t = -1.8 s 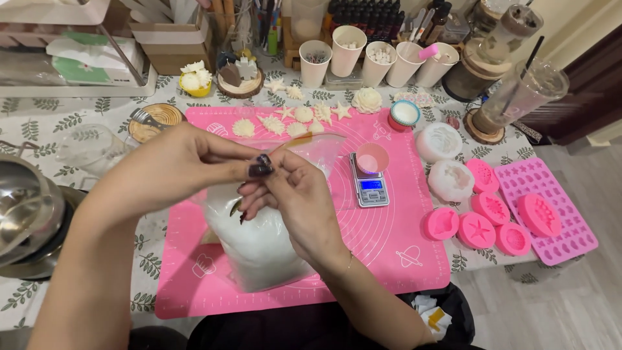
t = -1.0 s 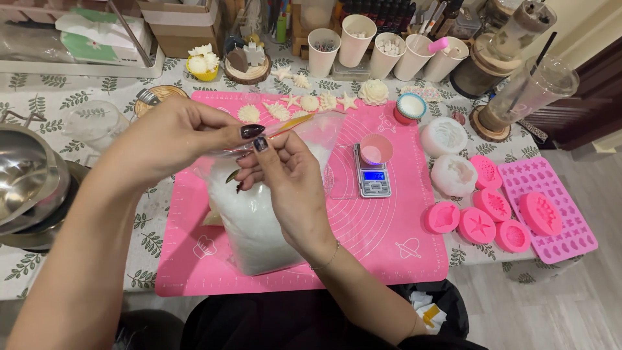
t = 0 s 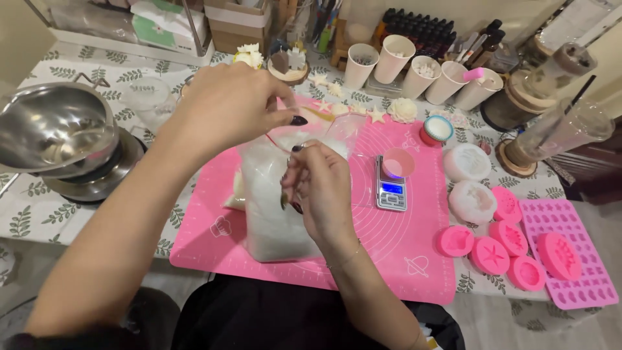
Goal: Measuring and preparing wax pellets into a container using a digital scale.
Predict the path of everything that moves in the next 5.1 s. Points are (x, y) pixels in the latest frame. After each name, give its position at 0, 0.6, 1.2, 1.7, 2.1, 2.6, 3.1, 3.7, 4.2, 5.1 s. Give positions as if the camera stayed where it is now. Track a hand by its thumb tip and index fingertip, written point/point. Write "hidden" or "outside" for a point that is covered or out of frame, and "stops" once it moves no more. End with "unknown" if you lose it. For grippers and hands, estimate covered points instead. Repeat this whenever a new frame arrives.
large zip bag of white wax pellets: (287, 192) (296, 186) (329, 168) (328, 170) (314, 167) (316, 172) (328, 178) (337, 180) (338, 181) (311, 163)
small zip bag of cream wax flakes: (236, 192) (236, 192) (236, 192) (261, 177) (230, 133) (237, 138) (232, 60) (231, 79) (240, 94) (207, 82)
left hand: (289, 114)/(283, 104) (250, 100)/(250, 104) (265, 108)/(270, 116) (266, 130)/(257, 153) (209, 85)/(212, 96) (233, 112)/(215, 89) (198, 61)/(198, 50) (208, 88)/(203, 74) (233, 146)/(222, 127) (254, 180)/(271, 159)
right hand: (303, 150)/(296, 160) (363, 180)/(355, 196) (430, 141)/(430, 155) (428, 140)/(419, 151) (408, 131)/(402, 139) (415, 135)/(410, 148) (439, 161)/(440, 178) (448, 179)/(444, 193) (448, 180)/(443, 191) (353, 190)/(347, 168)

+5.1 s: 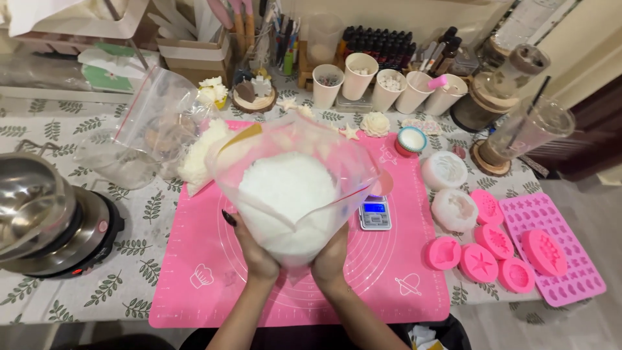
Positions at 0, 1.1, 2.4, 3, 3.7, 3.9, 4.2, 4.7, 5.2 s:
large zip bag of white wax pellets: (290, 194) (259, 180) (259, 199) (260, 197) (263, 184) (264, 186) (265, 184) (270, 184) (269, 174)
small silver digital scale: (374, 208) (383, 207) (365, 230) stops
left hand: (232, 222)/(250, 195) (292, 249)/(276, 217) (299, 245)/(279, 203) (292, 245)/(249, 194) (296, 240)/(256, 188) stops
right hand: (335, 218)/(327, 194) (362, 228)/(408, 204) (282, 185)/(256, 160) (280, 188)/(252, 181) (238, 145)/(253, 158) (240, 147)/(259, 159) (239, 141)/(254, 155) (265, 164)/(261, 164) (307, 122)/(293, 124)

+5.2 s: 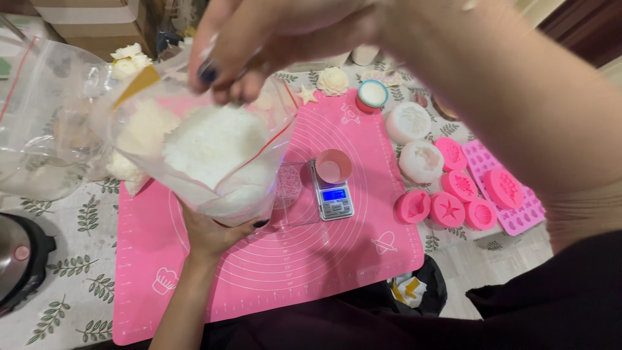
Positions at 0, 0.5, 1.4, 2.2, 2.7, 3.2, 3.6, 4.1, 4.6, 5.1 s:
large zip bag of white wax pellets: (212, 151) (201, 139) (190, 139) (191, 141) (191, 141) (190, 144) (189, 143) (193, 146) (210, 142) (204, 162)
left hand: (263, 222)/(196, 170) (258, 215)/(231, 184) (254, 218)/(224, 187) (251, 215)/(222, 184) (251, 215)/(222, 184) (247, 214)/(212, 178) (248, 216)/(213, 179) (251, 216)/(221, 184) (259, 215)/(220, 175) (261, 217)/(215, 170)
right hand: (224, 80)/(209, 84) (332, 143)/(325, 147) (332, 157)/(328, 158) (348, 143)/(339, 145) (362, 190)/(356, 179) (353, 193)/(353, 186) (354, 193)/(355, 186) (343, 159)/(342, 154) (344, 124)/(339, 125) (217, 168)/(205, 128)

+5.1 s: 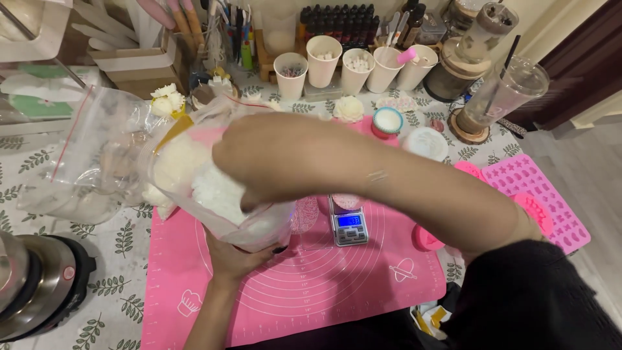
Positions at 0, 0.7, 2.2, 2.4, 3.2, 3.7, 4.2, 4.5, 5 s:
large zip bag of white wax pellets: (225, 192) (235, 192) (234, 189) (234, 183) (228, 188) (233, 187) (238, 196) stops
left hand: (279, 244)/(236, 200) (276, 244)/(232, 203) (279, 243)/(233, 198) (278, 242)/(233, 198) (274, 241)/(228, 197) (273, 238)/(210, 195) (280, 244)/(211, 201) (280, 246)/(207, 202) (281, 246)/(205, 203)
right hand: (239, 203)/(228, 167) (237, 195)/(216, 181) (209, 169)/(214, 171) (218, 157)/(220, 159) (219, 168)/(226, 171) (226, 168)/(228, 168) (226, 164)/(228, 160) (222, 161)/(225, 156) (220, 148)/(220, 146)

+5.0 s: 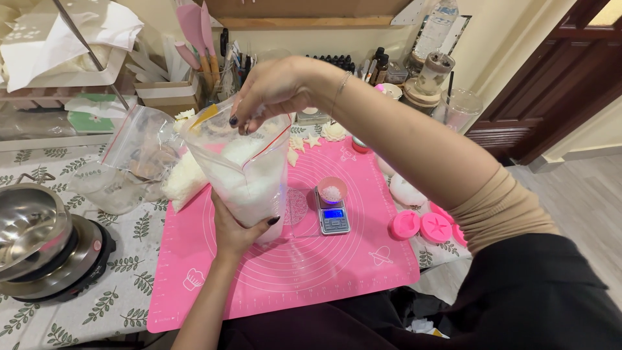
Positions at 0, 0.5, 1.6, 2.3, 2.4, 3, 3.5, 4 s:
large zip bag of white wax pellets: (243, 175) (241, 170) (239, 170) (232, 164) stops
left hand: (276, 218)/(219, 177) (274, 223)/(220, 182) (272, 223)/(219, 182) (268, 222)/(228, 188) (268, 222)/(231, 189) (268, 222)/(231, 190) (268, 223)/(230, 189) (267, 224)/(234, 192)
right hand: (239, 120)/(238, 121) (336, 129)/(334, 133) (334, 185)/(330, 183) (347, 206)/(347, 196) (347, 205)/(347, 196) (352, 186)/(353, 183) (345, 164)/(346, 159) (342, 174)/(341, 171)

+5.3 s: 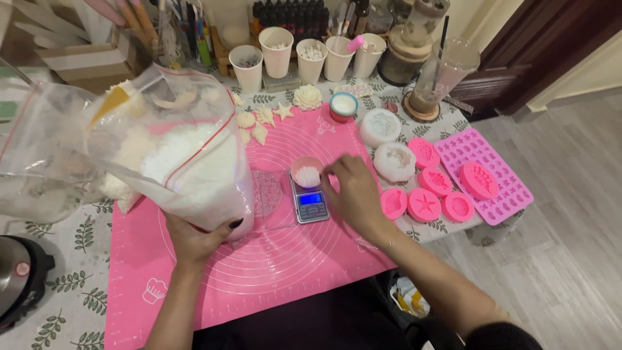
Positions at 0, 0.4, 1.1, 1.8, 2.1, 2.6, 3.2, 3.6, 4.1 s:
large zip bag of white wax pellets: (187, 160) (189, 157) (194, 172) (195, 158) (199, 159) (192, 159) (187, 156) (191, 159) (191, 165)
metal spoon: hidden hidden hidden hidden hidden (394, 12) (401, 16) (195, 51) (206, 119)
left hand: (235, 220)/(187, 187) (237, 218)/(175, 179) (237, 216)/(173, 177) (240, 212)/(217, 188) (246, 211)/(220, 188) (242, 215)/(216, 189) (236, 213)/(212, 188) (235, 214)/(191, 176) (238, 212)/(179, 175)
right hand: (323, 182)/(326, 178) (303, 110)/(308, 106) (193, 160)/(168, 148) (404, 15)/(409, 24) (386, 35)/(393, 42) (402, 10)/(398, 14) (419, 3)/(410, 7) outside/(228, 11) (204, 98)/(206, 121)

